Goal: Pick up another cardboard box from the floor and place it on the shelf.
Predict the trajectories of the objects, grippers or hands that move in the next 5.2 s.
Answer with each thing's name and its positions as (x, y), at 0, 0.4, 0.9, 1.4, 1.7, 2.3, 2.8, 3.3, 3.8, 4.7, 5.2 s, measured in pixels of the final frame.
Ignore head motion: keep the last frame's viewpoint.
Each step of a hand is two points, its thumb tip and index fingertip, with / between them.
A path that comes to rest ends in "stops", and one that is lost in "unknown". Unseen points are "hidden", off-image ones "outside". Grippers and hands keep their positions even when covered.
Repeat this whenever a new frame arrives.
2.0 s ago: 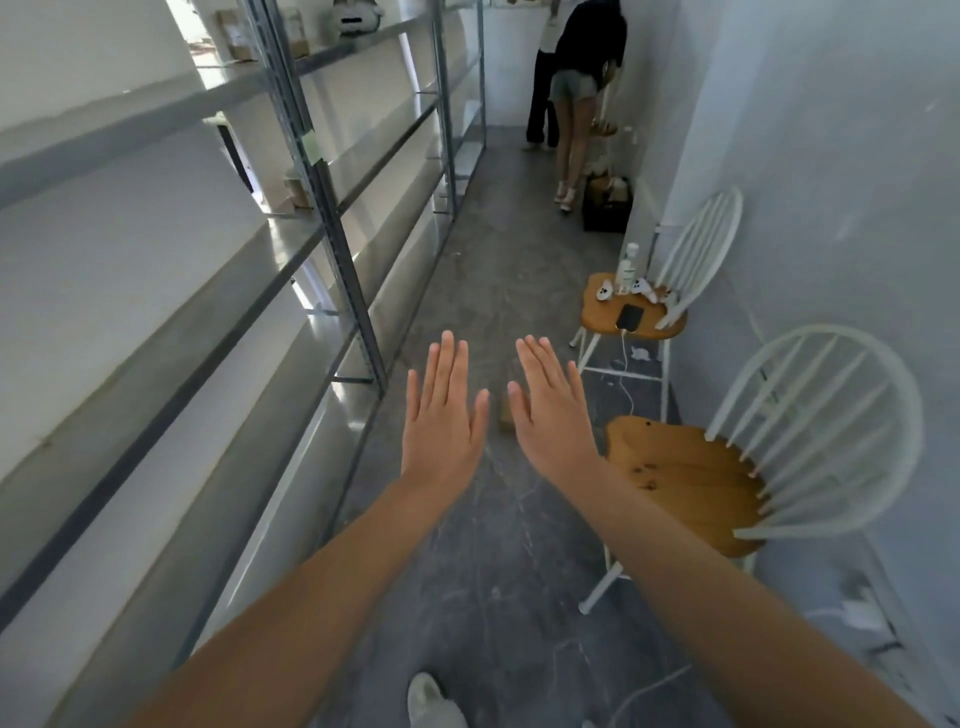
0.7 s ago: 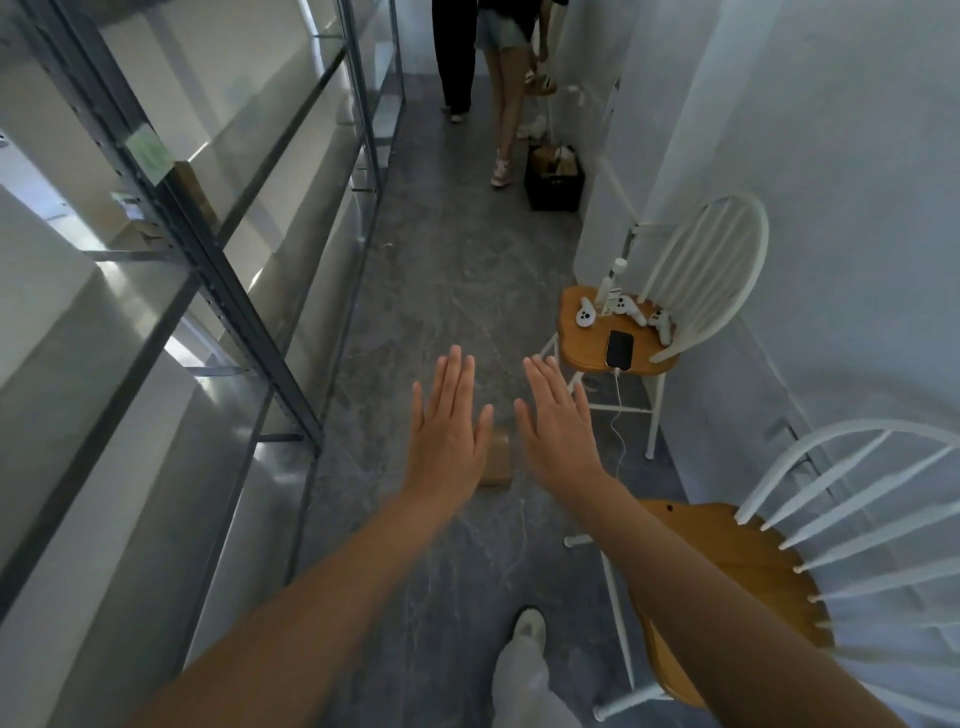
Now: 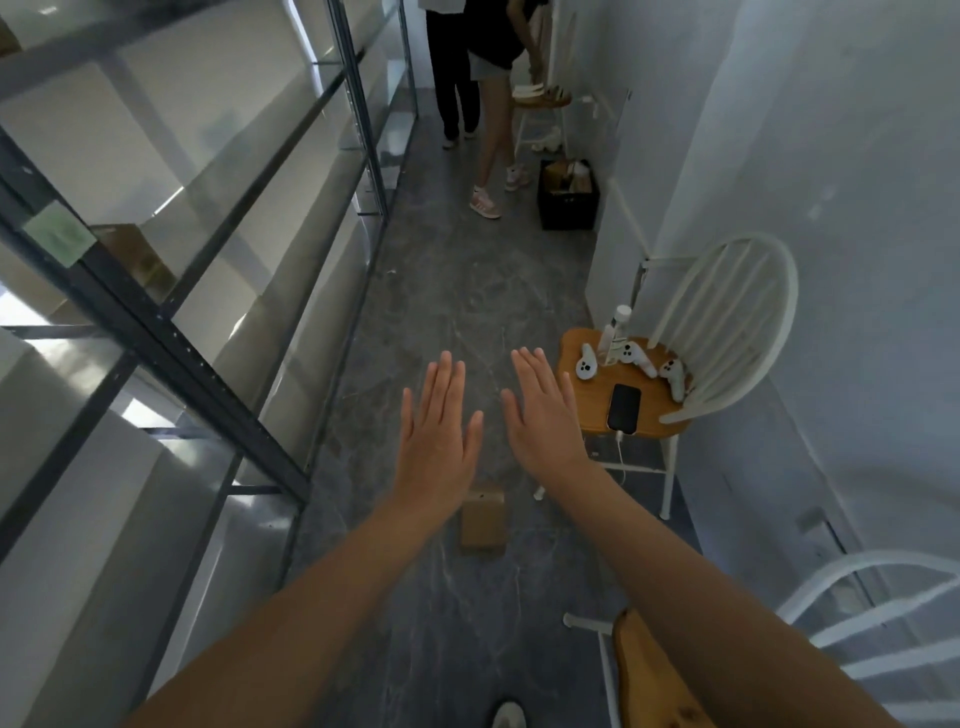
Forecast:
brown cardboard box with green note: (483, 521) (483, 521) (483, 521) (483, 521) (483, 521) (485, 522) (447, 477) (381, 425) (289, 400) outside outside
left hand: (475, 411)/(455, 362) (475, 374)/(459, 334) (446, 345)/(440, 322) (447, 424)/(440, 409) (450, 488)/(445, 476) (458, 514)/(466, 523) (419, 475)/(429, 479) (339, 427)/(348, 425) (248, 421)/(240, 418) outside unknown
right hand: (511, 387)/(520, 348) (512, 359)/(520, 326) (483, 345)/(490, 324) (499, 410)/(501, 397) (511, 469)/(514, 461) (510, 518)/(504, 514) (473, 472)/(466, 466) (412, 418)/(403, 412) (328, 368)/(311, 367) outside unknown

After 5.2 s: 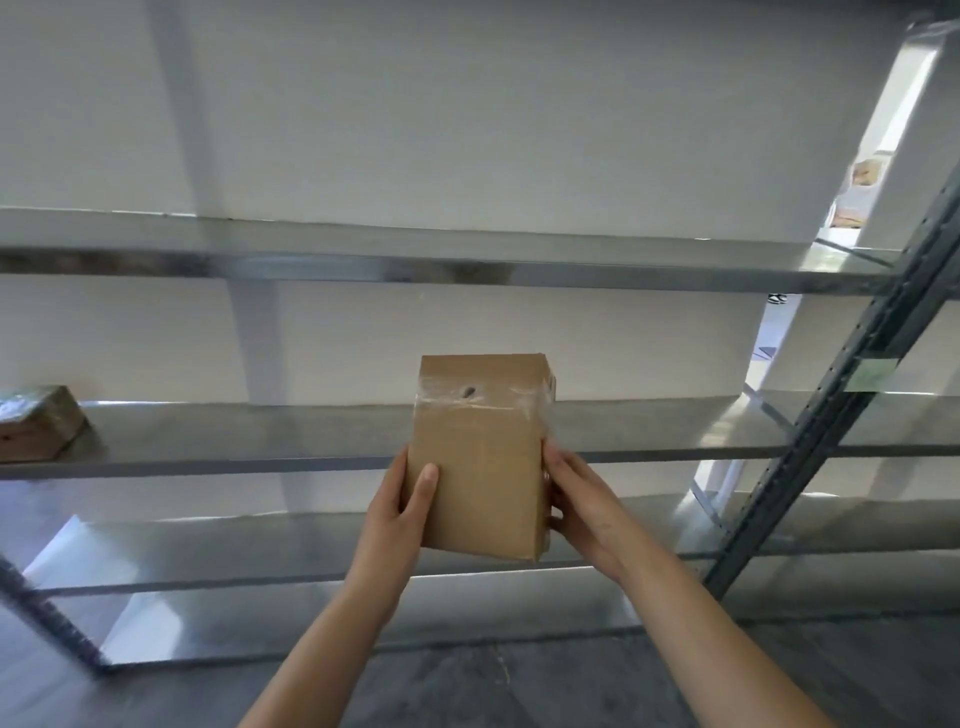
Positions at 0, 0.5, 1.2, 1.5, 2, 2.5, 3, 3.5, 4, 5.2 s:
brown cardboard box with green note: (482, 456) (416, 449) (403, 444) (407, 459) (398, 434) (411, 425) (432, 431) (405, 421) (264, 417) outside
left hand: (430, 464)/(431, 445) (351, 462)/(359, 434) (351, 473)/(349, 439) (358, 472)/(363, 463) (329, 454)/(375, 449) (316, 474)/(324, 449) (349, 487)/(360, 454) (317, 470)/(330, 440) (164, 476)/(189, 446) outside
right hand: (541, 440)/(524, 452) (467, 439)/(464, 432) (471, 416)/(442, 424) (465, 422)/(446, 423) (457, 420)/(438, 431) (495, 417)/(480, 429) (521, 423)/(496, 431) (489, 411)/(473, 391) (353, 399)/(337, 372) (45, 377)/outside

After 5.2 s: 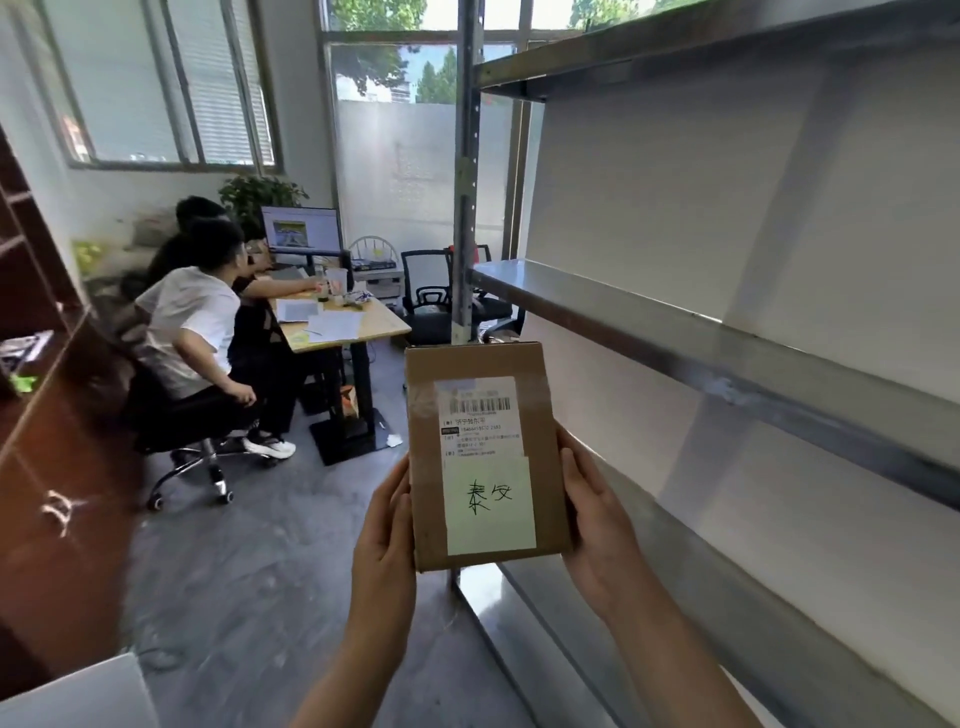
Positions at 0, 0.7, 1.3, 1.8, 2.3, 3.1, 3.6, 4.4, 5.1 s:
brown cardboard box with green note: (486, 455) (317, 444) (219, 411) (255, 382) (300, 341) (317, 314) (324, 305) (375, 297) (401, 290)
left hand: (404, 492)/(410, 454) (233, 488)/(241, 455) (136, 441)/(154, 418) (191, 400)/(201, 383) (251, 351)/(257, 339) (275, 318)/(284, 311) (289, 308)/(298, 299) (345, 297)/(355, 290) (370, 288)/(385, 285)
right hand: (562, 451)/(545, 422) (387, 436)/(370, 412) (288, 408)/(275, 388) (309, 384)/(299, 366) (340, 347)/(333, 328) (350, 322)/(346, 302) (350, 313)/(353, 297) (402, 305)/(404, 289) (426, 296)/(428, 281)

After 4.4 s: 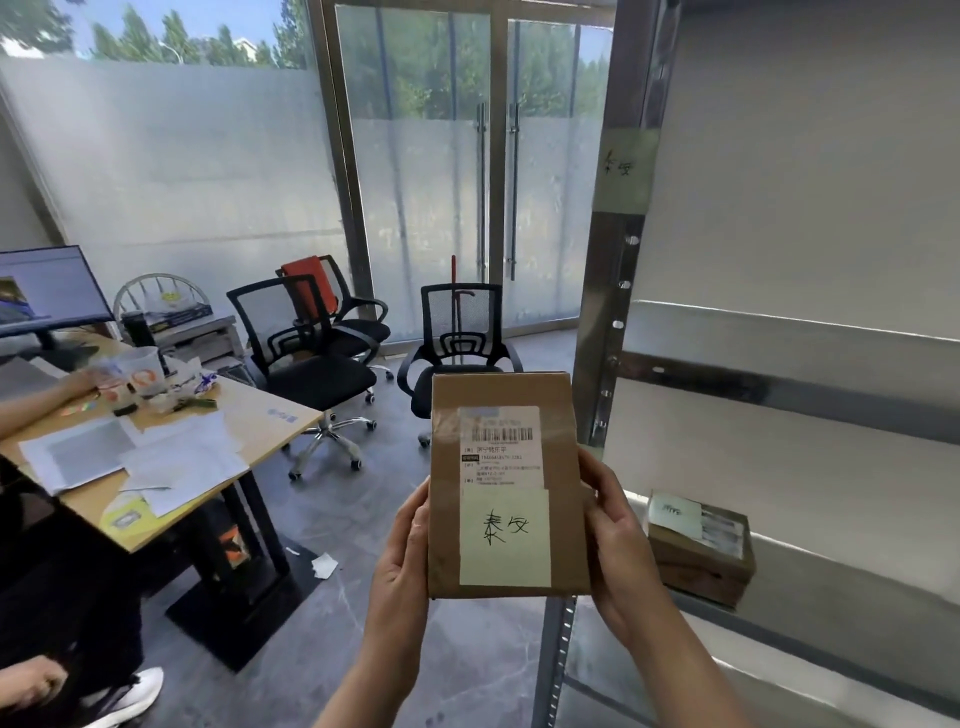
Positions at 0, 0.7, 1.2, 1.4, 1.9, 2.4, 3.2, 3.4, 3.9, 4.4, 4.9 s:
brown cardboard box with green note: (506, 485) (523, 435) (509, 399) (516, 385) (602, 345) (625, 331) (727, 336) (775, 333) (780, 306) (774, 307) (768, 312)
left hand: (424, 511)/(439, 481) (451, 455)/(465, 430) (431, 417)/(450, 390) (435, 399)/(455, 372) (514, 356)/(539, 335) (533, 340)/(559, 318) (620, 347)/(644, 323) (657, 350)/(683, 328) (681, 300)/(714, 302) (701, 287)/(730, 311) (706, 267)/(728, 292)
right hand: (578, 481)/(567, 445) (588, 433)/(579, 402) (581, 401)/(573, 367) (590, 389)/(582, 354) (684, 358)/(682, 314) (702, 339)/(707, 297) (827, 354)/(833, 306) (878, 358)/(885, 305) (882, 286)/(846, 275) (886, 263)/(827, 286) (860, 288)/(819, 291)

